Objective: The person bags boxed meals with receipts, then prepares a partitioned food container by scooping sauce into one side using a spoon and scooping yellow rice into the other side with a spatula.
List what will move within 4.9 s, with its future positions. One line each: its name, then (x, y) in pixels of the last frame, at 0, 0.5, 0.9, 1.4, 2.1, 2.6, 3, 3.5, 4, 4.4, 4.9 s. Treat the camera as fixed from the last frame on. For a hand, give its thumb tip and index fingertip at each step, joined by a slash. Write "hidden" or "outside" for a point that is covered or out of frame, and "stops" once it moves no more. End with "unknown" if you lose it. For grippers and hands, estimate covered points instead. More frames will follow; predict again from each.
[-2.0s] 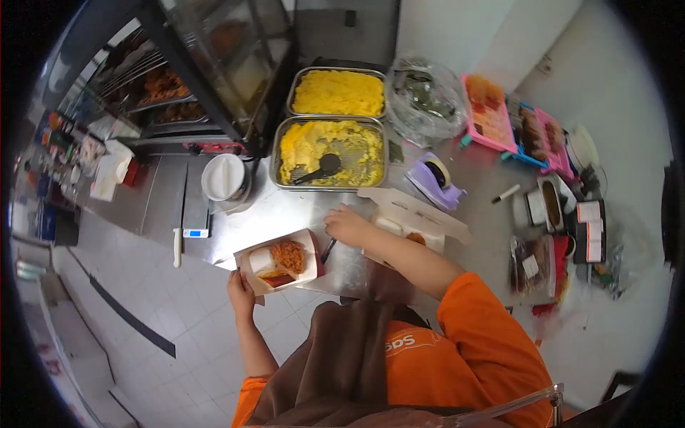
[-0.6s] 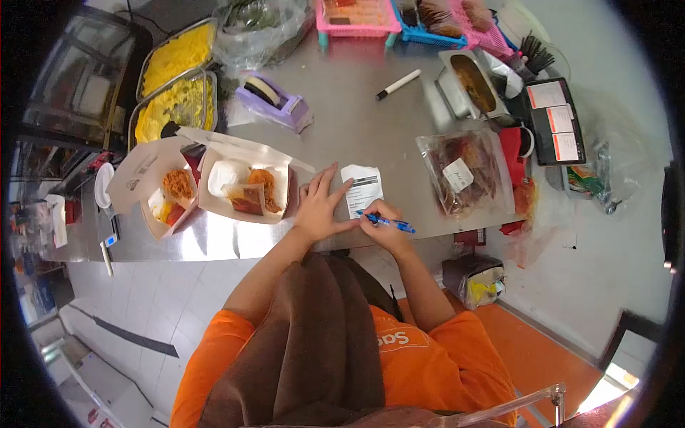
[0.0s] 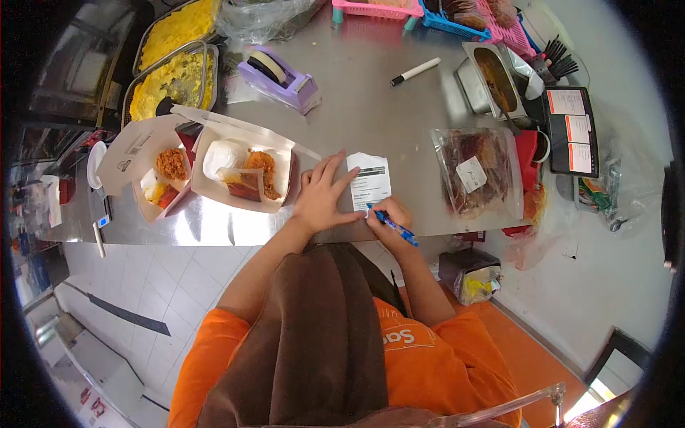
cardboard meal box: (242, 165) (242, 165) (242, 165) (242, 165) (242, 165) (242, 165) (242, 162) (262, 193) (272, 190) (274, 194) (269, 201)
white paper receipt: (369, 180) (371, 182) (372, 180) (372, 180) (372, 182) (373, 164) stops
blue ballpoint pen: (393, 225) (409, 222) (397, 230) (403, 231) (400, 237) (383, 220) (343, 255) stops
left hand: (359, 215)/(356, 170) (360, 215)/(357, 169) (358, 214)/(359, 168) (358, 212)/(360, 169) (355, 211)/(360, 168) (352, 214)/(346, 166) (215, 239)/(217, 230) (203, 181)/(177, 142) (230, 190)/(233, 167) (250, 203)/(236, 170) (256, 237)/(253, 178)
right hand: (374, 209)/(380, 208) (385, 208)/(391, 207) (366, 217)/(372, 216) (372, 216)/(378, 215) (372, 218)/(376, 219) (385, 181)/(377, 162) (286, 195)/(300, 197) (339, 154)/(360, 127) (327, 177)/(334, 165) (331, 195)/(317, 159) (317, 227)/(307, 167)

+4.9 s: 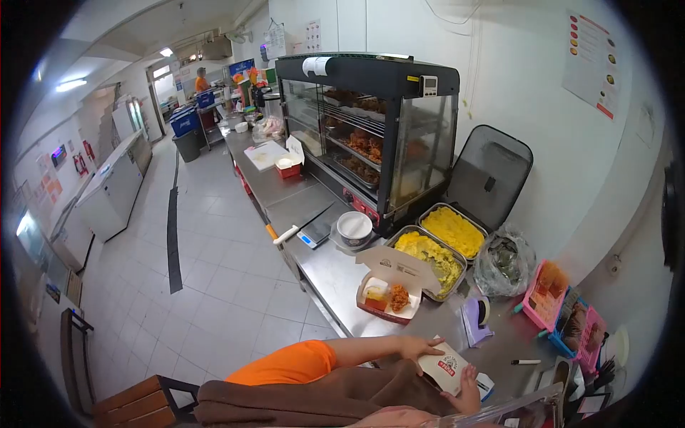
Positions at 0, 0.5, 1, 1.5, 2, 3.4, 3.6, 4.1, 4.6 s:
cardboard meal box: (445, 367) (443, 363) (448, 347) (446, 347) (455, 341) (436, 357) stops
left hand: (415, 375)/(444, 352) (417, 377)/(432, 357) (432, 368)/(445, 347) (432, 367)/(447, 345) (442, 363)/(453, 340) (362, 286)/(367, 276) (361, 289)/(366, 275) (365, 307)/(380, 288) (383, 317)/(393, 291)
right hand: (441, 396)/(465, 368) (450, 381)/(453, 367) (485, 325)/(486, 326) (486, 341)/(484, 340) (454, 359)/(482, 349) (413, 305)/(415, 295) (413, 312)/(413, 296) (392, 319)/(398, 295) (403, 313)/(408, 296)

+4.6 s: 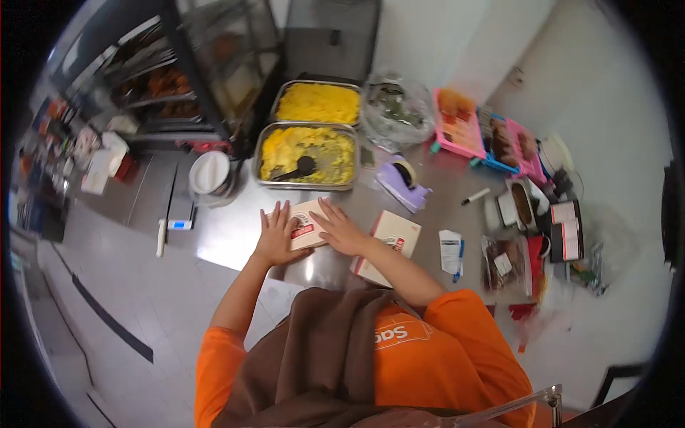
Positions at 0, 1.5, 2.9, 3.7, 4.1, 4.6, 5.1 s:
cardboard meal box: (308, 225) (407, 246) (408, 245) (406, 245) (399, 245) (434, 250) (489, 231)
cardboard meal box: (390, 246) hidden hidden hidden hidden hidden (453, 243)
white paper receipt: (451, 253) (389, 252) (398, 251) (402, 249) (398, 257) (434, 250) (492, 230)
left hand: (307, 250)/(296, 216) (393, 277)/(409, 249) (409, 278)/(411, 253) (405, 268)/(407, 251) (393, 266)/(395, 242) (428, 267)/(419, 234) (488, 243)/(480, 229)
right hand: (324, 232)/(315, 211) (422, 186)/(419, 187) (425, 239)/(438, 220) (438, 202)/(435, 192) (398, 233)/(412, 204) (496, 300)/(500, 297) (560, 303)/(561, 299)

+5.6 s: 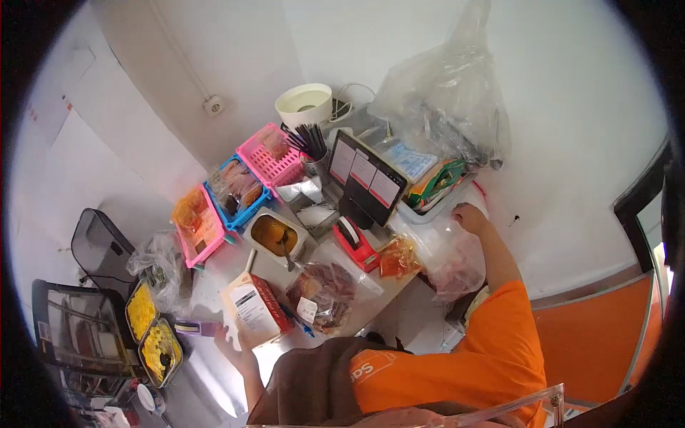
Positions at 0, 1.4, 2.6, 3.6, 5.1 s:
clear plastic carrier bag: (455, 241) (228, 408) (217, 412) (205, 396) (232, 397)
left hand: (240, 333)/(224, 327) (204, 420)/(206, 414) (232, 418)/(230, 415) (194, 419)/(190, 418) (218, 419)/(223, 414)
right hand: (455, 218)/(456, 217) (280, 357)/(271, 354) (224, 414)/(237, 417) (240, 373)/(227, 367) (234, 375)/(232, 366)

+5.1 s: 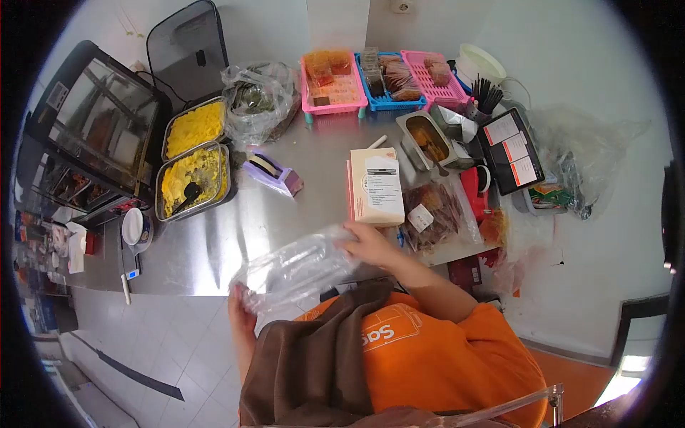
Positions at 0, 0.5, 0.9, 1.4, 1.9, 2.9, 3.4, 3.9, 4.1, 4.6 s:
cardboard meal box: (376, 186) (376, 186) (376, 187) (360, 195) (296, 238) (304, 251) (295, 246) stops
white paper receipt: (383, 185) (383, 185) (383, 186) (370, 195) (300, 241) (305, 257) (298, 251) (313, 246) stops
clear plastic carrier bag: (296, 270) (300, 247) (306, 247) (306, 247) (306, 247) (321, 276) (320, 259) (325, 249) stops
left hand: (236, 290)/(244, 286) (264, 275)/(243, 269) (380, 223)/(389, 223) (360, 238)/(360, 233) (285, 268)/(288, 266) (273, 266)/(268, 258) (277, 282)/(272, 279) (273, 294)/(269, 293) stops
right hand: (337, 243)/(336, 232) (312, 239)/(304, 231) (362, 155)/(365, 160) (367, 156)/(361, 147) (309, 206)/(308, 205) (325, 221)/(316, 218) (343, 224)/(342, 218) (451, 110)/(455, 106) (452, 117)/(456, 113) (459, 104)/(461, 103)

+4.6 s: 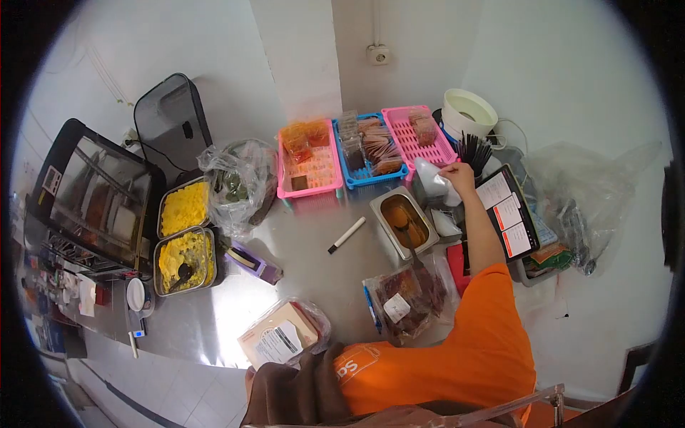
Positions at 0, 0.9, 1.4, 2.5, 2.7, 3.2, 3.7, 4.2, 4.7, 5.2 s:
clear plastic carrier bag: (307, 325) (307, 325) (307, 325) (307, 325) (307, 325) (307, 325) (307, 325) (307, 325) (307, 325) (308, 348)
bunch of clear plastic gloves: (433, 179) (441, 167) (303, 278) (284, 335) (296, 333) (407, 340) (419, 186) (437, 187) (426, 204) (426, 204)
single clear plastic glove: hidden hidden hidden hidden hidden (288, 316) (314, 316) (273, 331) (234, 344) (281, 379)
left hand: (263, 370)/(259, 367) (256, 369)/(252, 365) (277, 339)/(259, 312) (261, 352)/(264, 350) (264, 349)/(264, 343) (275, 323)/(278, 319) (324, 303)/(319, 286) (236, 371)/(224, 367) (272, 376)/(277, 376) (269, 390)/(275, 392)
right hand: (441, 174)/(443, 171) (457, 153)/(456, 150) (306, 279)/(301, 266) (283, 348)/(284, 344) (297, 339)/(299, 332) (404, 309)/(389, 308) (444, 176)/(438, 164) (442, 171)/(443, 170) (267, 359)/(244, 357) (288, 375)/(301, 370)

